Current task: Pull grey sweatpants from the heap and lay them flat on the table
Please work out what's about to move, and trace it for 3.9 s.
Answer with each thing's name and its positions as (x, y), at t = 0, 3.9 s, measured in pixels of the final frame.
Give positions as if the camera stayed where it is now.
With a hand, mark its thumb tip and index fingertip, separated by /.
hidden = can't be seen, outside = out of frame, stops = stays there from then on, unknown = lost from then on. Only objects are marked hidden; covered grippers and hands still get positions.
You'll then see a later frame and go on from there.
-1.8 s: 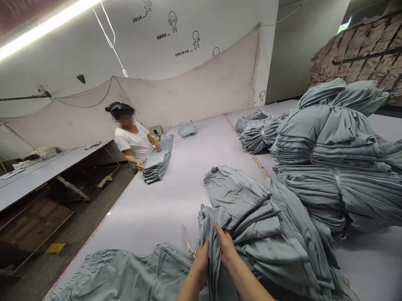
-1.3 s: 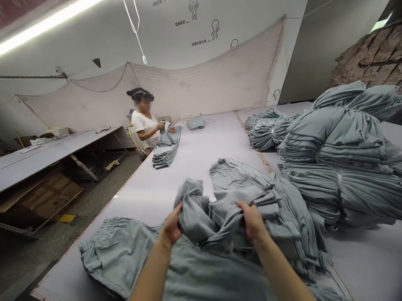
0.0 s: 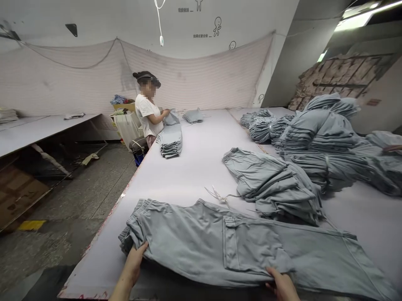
grey cargo sweatpants: (242, 249) (211, 203)
left hand: (148, 240)/(145, 235) (241, 181)/(237, 179)
right hand: (265, 265)/(271, 267) (261, 205)/(258, 204)

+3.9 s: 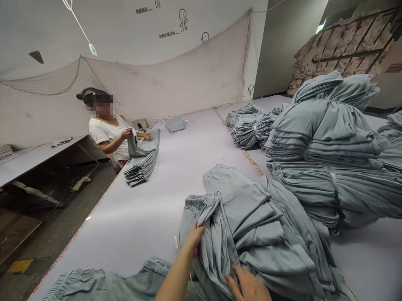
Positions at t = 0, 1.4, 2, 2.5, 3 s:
grey cargo sweatpants: (215, 247) (165, 285) outside outside outside
left hand: (207, 226)/(204, 222) (53, 286)/(65, 274) outside outside unknown
right hand: (230, 275)/(230, 267) (235, 225)/(234, 222) outside outside outside

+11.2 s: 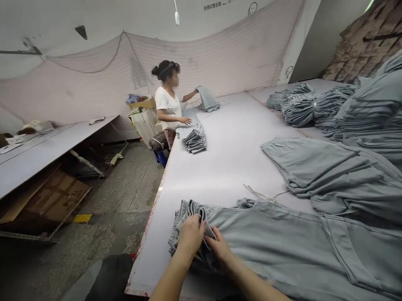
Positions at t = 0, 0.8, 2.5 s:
left hand: (201, 220)/(201, 219) (194, 238)/(194, 242) (202, 267)/(210, 267)
right hand: (203, 235)/(202, 230) (215, 225)/(215, 223) unknown

